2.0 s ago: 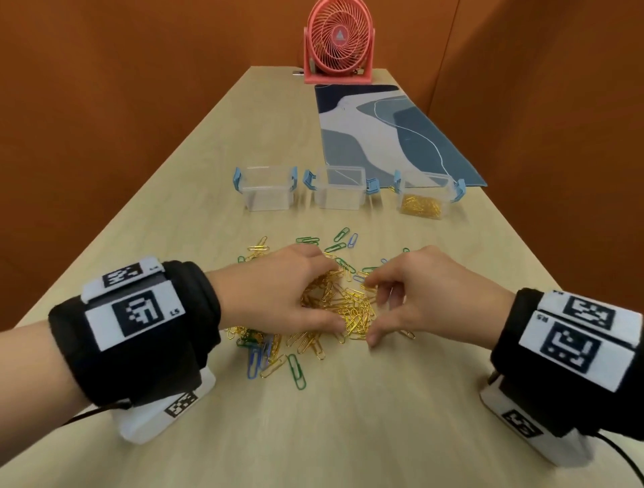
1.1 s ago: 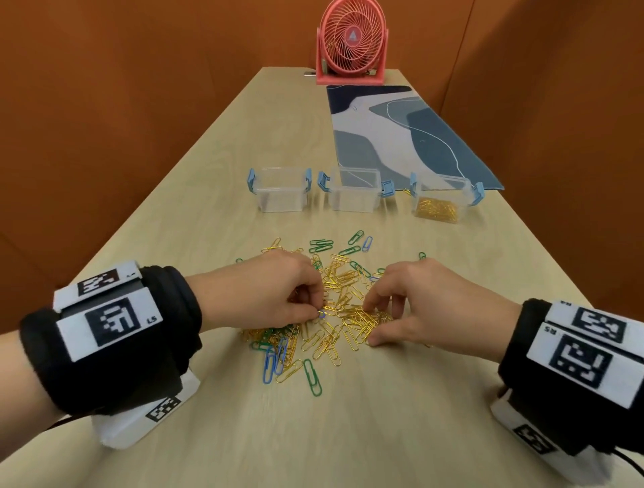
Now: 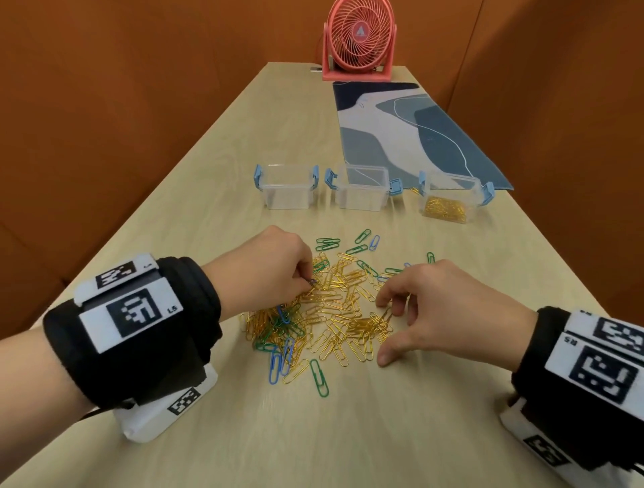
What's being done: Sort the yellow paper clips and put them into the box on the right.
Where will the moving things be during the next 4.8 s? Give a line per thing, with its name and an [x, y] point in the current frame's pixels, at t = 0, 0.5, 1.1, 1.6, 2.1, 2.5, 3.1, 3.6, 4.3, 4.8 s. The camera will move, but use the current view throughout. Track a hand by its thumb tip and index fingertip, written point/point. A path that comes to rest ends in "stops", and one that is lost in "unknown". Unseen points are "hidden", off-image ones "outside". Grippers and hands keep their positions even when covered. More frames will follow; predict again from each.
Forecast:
bunch of yellow paper clips: [349, 312] [349, 312] [351, 311] [351, 311] [354, 305] [375, 266] [467, 168] [451, 205] hidden hidden
left hand: [314, 277]/[315, 278] [307, 255]/[315, 262] [357, 336]/[337, 287] [357, 330]/[357, 294] [350, 302]/[358, 299] [345, 270]/[353, 264] [463, 158]/[458, 156] [459, 160]/[464, 157] [344, 300]/[351, 295] [353, 257]/[360, 252]
right hand: [364, 364]/[365, 306] [361, 342]/[364, 299] [358, 366]/[343, 276] [344, 336]/[334, 291] [353, 303]/[345, 290] [391, 267]/[388, 261] [463, 165]/[469, 163] [455, 173]/[459, 169] [383, 318]/[375, 312] [367, 264]/[370, 261]

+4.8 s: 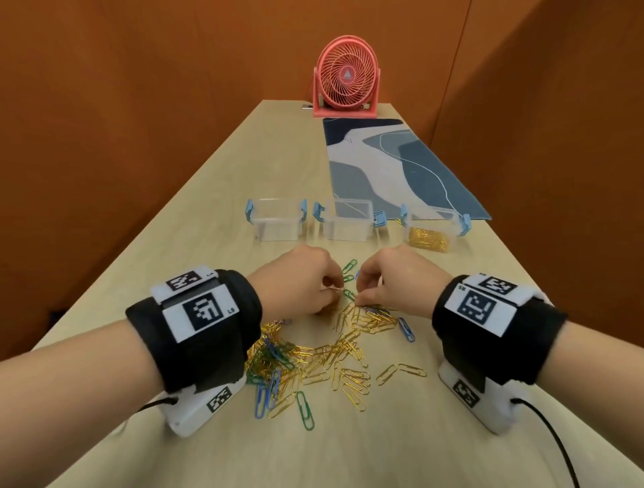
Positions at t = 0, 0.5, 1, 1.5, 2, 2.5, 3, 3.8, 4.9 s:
green paper clip: [349, 295] [349, 295] [389, 308] [387, 293] [390, 296] stops
blue paper clip: hidden hidden hidden [366, 312] [361, 310] [403, 295] hidden hidden hidden
left hand: [338, 288]/[346, 283] [329, 290]/[345, 303] [369, 311]/[386, 305] [350, 291]/[349, 296] [328, 298]/[346, 312] [352, 300]/[379, 311] [333, 301]/[351, 295] [319, 328]/[325, 326] [349, 381]/[351, 322]
right hand: [352, 295]/[356, 292] [361, 305]/[353, 312] [389, 290]/[377, 291] [391, 287]/[382, 286] [369, 304]/[369, 310] [399, 284]/[402, 288] [376, 346]/[373, 307] [329, 376]/[319, 314] [345, 387]/[331, 306]

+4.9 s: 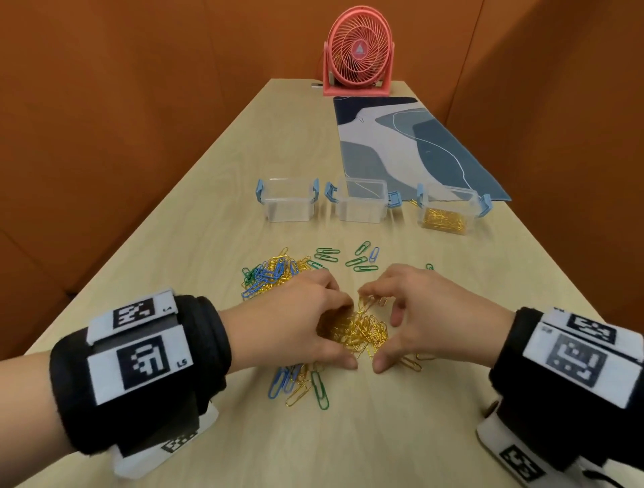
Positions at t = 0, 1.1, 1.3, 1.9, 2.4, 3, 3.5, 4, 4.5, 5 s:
bunch of yellow paper clips: [358, 329] [365, 292] [387, 240] [452, 201] hidden hidden hidden hidden hidden hidden
left hand: [365, 362]/[366, 303] [359, 292]/[360, 288] [391, 238]/[392, 238] [460, 178]/[460, 179] [315, 312]/[324, 302] [299, 318]/[306, 298] [293, 290]/[299, 296] [310, 308]/[311, 305] [295, 316]/[297, 313] [305, 328]/[314, 310]
right hand: [360, 367]/[345, 287] [387, 283]/[385, 285] [439, 233]/[439, 238] [456, 190]/[458, 189] [437, 349]/[413, 315] [324, 318]/[329, 303] [333, 285]/[327, 289] [318, 316]/[325, 312] [361, 261]/[358, 269] [332, 311]/[328, 316]

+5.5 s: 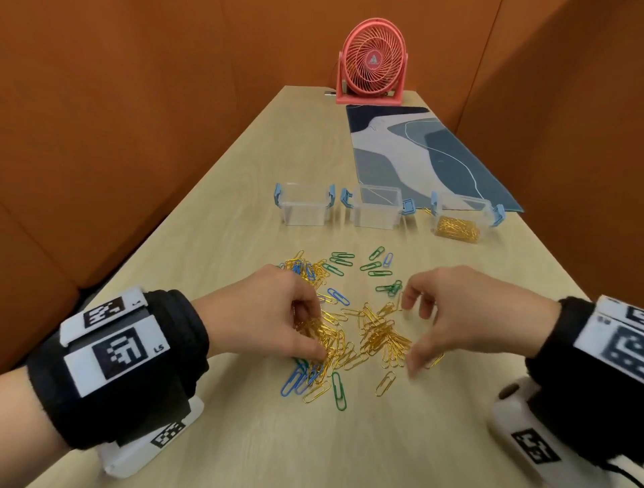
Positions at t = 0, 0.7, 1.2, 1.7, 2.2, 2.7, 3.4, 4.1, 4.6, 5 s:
bunch of yellow paper clips: [372, 334] [359, 331] [361, 329] [437, 244] [486, 191] [461, 225] hidden hidden hidden hidden
left hand: [335, 352]/[327, 316] [370, 351]/[370, 311] [357, 332]/[367, 319] [376, 262]/[385, 251] [489, 190]/[493, 178] [474, 190]/[479, 191] [351, 314]/[363, 316] [366, 286]/[392, 290] [341, 316]/[345, 310] [337, 289]/[337, 290]
right hand: [398, 369]/[395, 310] [361, 353]/[348, 307] [368, 323]/[369, 321] [427, 254]/[426, 258] [488, 194]/[490, 202] [477, 200]/[472, 202] [399, 356]/[384, 332] [402, 278]/[384, 263] [376, 388]/[360, 318] [351, 358]/[348, 315]

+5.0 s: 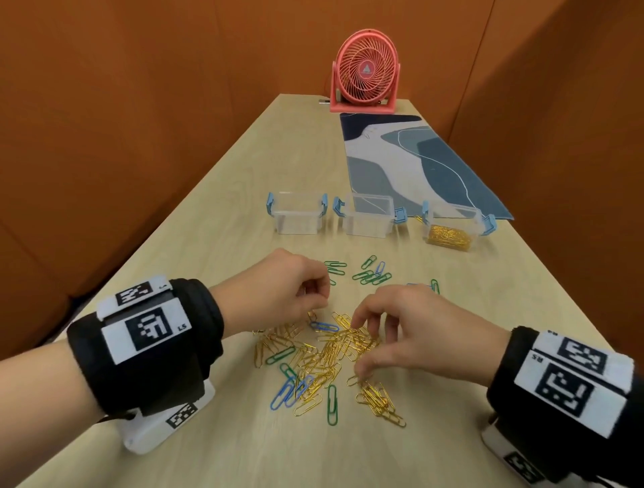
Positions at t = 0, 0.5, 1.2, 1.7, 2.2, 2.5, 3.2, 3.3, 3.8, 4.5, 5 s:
bunch of yellow paper clips: hidden hidden [355, 358] [352, 358] [347, 354] [352, 348] [391, 265] [418, 247] [464, 206] hidden hidden
small bunch of yellow paper clips: hidden hidden hidden hidden hidden hidden hidden hidden hidden [387, 363] [368, 357]
blue paper clip: [325, 327] [315, 312] [332, 289] [332, 289] [332, 289] [332, 289] [332, 289] [332, 289] [332, 289] hidden hidden
left hand: [329, 299]/[329, 300] [325, 315]/[320, 318] [338, 363]/[353, 332] [316, 307]/[330, 310] [347, 371]/[359, 338] [350, 350]/[359, 339] [380, 278]/[385, 273] [404, 255]/[406, 252] [462, 203]/[463, 198] [375, 354]/[397, 338] [369, 386]/[379, 345]
right hand: [343, 369]/[340, 325] [342, 326]/[340, 325] [362, 392]/[339, 342] [371, 407]/[353, 337] [344, 379]/[331, 333] [348, 353]/[340, 340] [399, 273]/[394, 263] [422, 255]/[416, 245] [457, 208]/[459, 205] [381, 403]/[382, 352] [377, 378]/[374, 350]

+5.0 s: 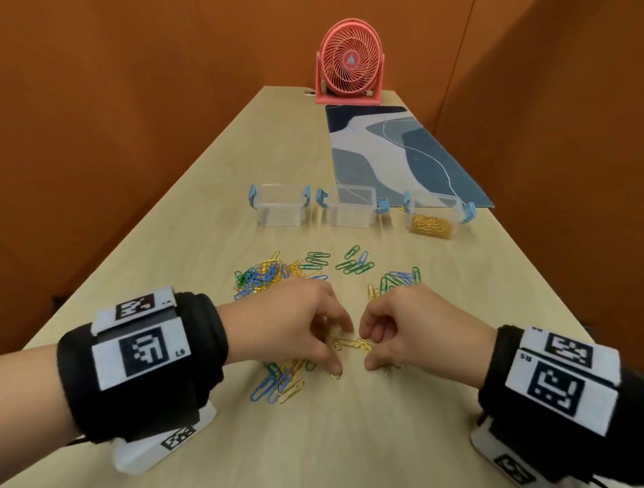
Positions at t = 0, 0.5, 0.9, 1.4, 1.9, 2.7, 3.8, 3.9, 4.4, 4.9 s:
small bunch of yellow paper clips: [348, 344] [343, 339] [341, 268] hidden hidden hidden hidden hidden [327, 288] hidden
few yellow paper clips: hidden hidden hidden hidden [407, 310] [399, 324] [396, 324] [395, 318] [421, 325] hidden
left hand: [350, 372]/[360, 332] [339, 333]/[348, 333] [340, 270]/[353, 273] [372, 247]/[348, 255] [375, 270]/[378, 271] [371, 309]/[372, 290] [368, 323]/[363, 319] [367, 321]/[356, 323] [331, 271]/[329, 273] [324, 324]/[288, 309]
right hand: [357, 364]/[355, 337] [365, 339]/[370, 344] [393, 276]/[393, 277] [424, 279]/[427, 288] [411, 296]/[410, 305] [395, 316]/[396, 305] [396, 316]/[401, 326] [397, 313]/[402, 323] [408, 309]/[401, 315] [376, 359]/[389, 358]

